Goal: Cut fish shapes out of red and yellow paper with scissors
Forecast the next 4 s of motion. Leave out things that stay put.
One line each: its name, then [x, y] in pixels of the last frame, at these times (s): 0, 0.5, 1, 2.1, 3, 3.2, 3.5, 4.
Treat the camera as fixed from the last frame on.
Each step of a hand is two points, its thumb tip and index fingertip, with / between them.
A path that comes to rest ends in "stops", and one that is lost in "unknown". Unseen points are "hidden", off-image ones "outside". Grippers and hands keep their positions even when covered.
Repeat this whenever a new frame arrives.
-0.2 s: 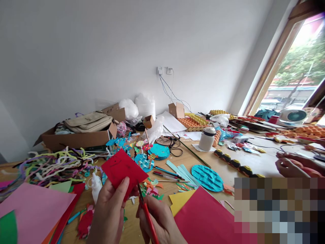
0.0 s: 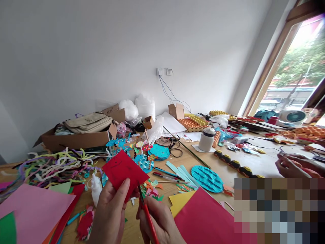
left hand: [131, 176]/[127, 177] [133, 177]/[128, 179] [131, 178]/[128, 179] [130, 177]/[128, 173] [132, 181]/[133, 188] stops
right hand: [138, 206]/[143, 222] [144, 208]/[141, 224] [144, 207]/[140, 228] [141, 208]/[147, 226] [138, 213]/[144, 229] [137, 211]/[146, 228] [136, 212]/[148, 228] [137, 209]/[149, 229]

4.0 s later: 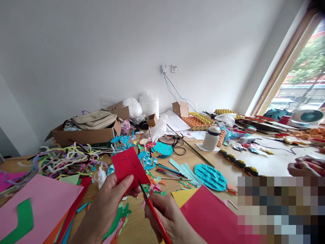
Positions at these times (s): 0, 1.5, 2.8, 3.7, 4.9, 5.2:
small red paper with fish outline: [130, 169] [131, 169] [134, 170] [135, 172] [135, 176] [135, 177]
left hand: [136, 176]/[137, 181] [135, 177]/[137, 182] [139, 176]/[132, 187] [143, 178]/[139, 187] [140, 176]/[139, 174] [138, 176]/[139, 174]
right hand: [142, 201]/[153, 220] [142, 205]/[152, 224] [142, 206]/[147, 218] stops

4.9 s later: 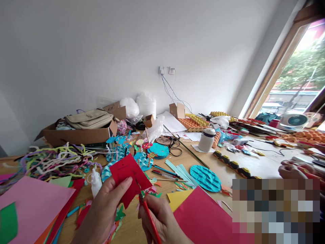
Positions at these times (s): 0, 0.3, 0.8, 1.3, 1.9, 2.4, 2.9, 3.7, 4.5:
small red paper with fish outline: [129, 178] [130, 179] [130, 179] [130, 179] [129, 181] [134, 185] [137, 185] [141, 188] [143, 190]
red-handled scissors: [145, 205] [144, 205] [144, 205] [145, 204] [146, 205] [154, 206] [158, 216] stops
left hand: [135, 177]/[135, 176] [134, 178]/[134, 176] [134, 178]/[136, 176] [134, 178]/[136, 172] [128, 172]/[122, 174] [129, 175]/[124, 166] [133, 178]/[128, 172] [143, 180]/[142, 183] [144, 181]/[142, 190]
right hand: [135, 204]/[141, 220] [135, 205]/[141, 219] [139, 203]/[142, 219] [139, 202]/[143, 218] [139, 204]/[146, 219] [147, 201]/[142, 217] [148, 206]/[139, 214] [147, 201]/[137, 218] [146, 202]/[140, 225]

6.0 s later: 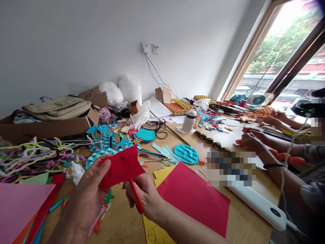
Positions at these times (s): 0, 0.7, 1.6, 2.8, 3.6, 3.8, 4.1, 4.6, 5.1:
small red paper with fish outline: [121, 167] [117, 169] [120, 171] [112, 177] [116, 169] [113, 169] [111, 168] [101, 166] [102, 169]
red-handled scissors: [135, 192] [135, 194] [139, 195] [134, 191] [134, 185] [132, 185] [131, 185] [128, 187] [132, 185]
left hand: [115, 159]/[114, 156] [122, 162]/[118, 161] [124, 163]/[123, 162] [116, 163]/[109, 159] [120, 162]/[119, 161] [119, 161]/[116, 159] [119, 161]/[116, 158] [108, 159]/[106, 158] [112, 160]/[114, 159]
right hand: [123, 181]/[127, 193] [123, 181]/[124, 193] [129, 184]/[126, 191] [123, 187]/[132, 199] [127, 180]/[126, 194] [124, 181]/[128, 196] [123, 183]/[129, 196] [121, 190]/[128, 203] [125, 187]/[131, 198]

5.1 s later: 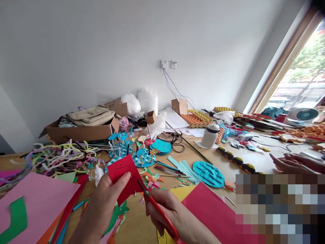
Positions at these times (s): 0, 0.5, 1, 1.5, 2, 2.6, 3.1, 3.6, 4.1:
small red paper with fish outline: [125, 178] [128, 181] [129, 181] [129, 182] [128, 183] [128, 183] [125, 181] [130, 183] [130, 183]
left hand: [135, 170]/[135, 169] [139, 175]/[139, 176] [138, 177]/[139, 177] [139, 178]/[140, 178] [138, 178]/[138, 178] [137, 177]/[139, 177] [133, 175]/[135, 173] [140, 178]/[140, 179] [141, 177]/[140, 178]
right hand: [144, 202]/[150, 216] [148, 205]/[151, 216] [148, 206]/[152, 216] [148, 203]/[153, 216] [146, 204]/[154, 217] [148, 204]/[152, 218] [150, 206]/[154, 218] [148, 201]/[155, 216] [148, 201]/[153, 215]

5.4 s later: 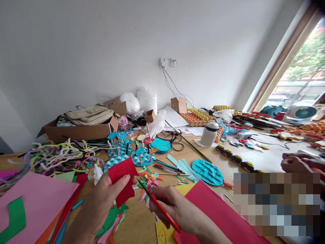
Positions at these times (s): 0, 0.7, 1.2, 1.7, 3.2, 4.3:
small red paper with fish outline: [123, 179] [128, 183] [130, 184] [129, 184] [130, 185] [134, 188]
left hand: [135, 172]/[135, 172] [140, 178]/[141, 176] [141, 179]/[142, 178] [141, 178]/[143, 178] [140, 176]/[140, 174] [142, 176]/[141, 174]

